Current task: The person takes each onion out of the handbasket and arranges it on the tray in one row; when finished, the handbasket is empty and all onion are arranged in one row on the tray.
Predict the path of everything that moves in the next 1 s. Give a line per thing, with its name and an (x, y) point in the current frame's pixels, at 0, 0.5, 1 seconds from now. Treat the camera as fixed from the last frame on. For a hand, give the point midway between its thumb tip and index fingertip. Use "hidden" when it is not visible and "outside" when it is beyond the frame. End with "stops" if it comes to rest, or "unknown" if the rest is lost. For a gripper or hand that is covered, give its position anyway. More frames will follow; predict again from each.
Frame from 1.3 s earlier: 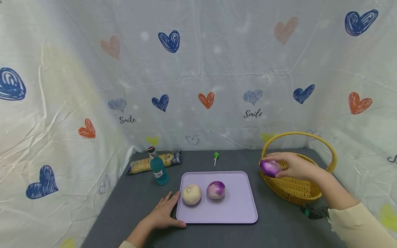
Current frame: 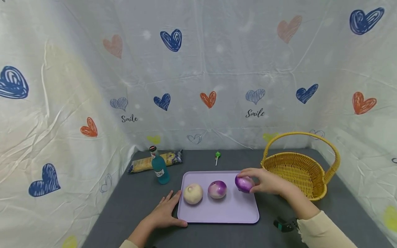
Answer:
right hand: (243, 185) (240, 191) (239, 192)

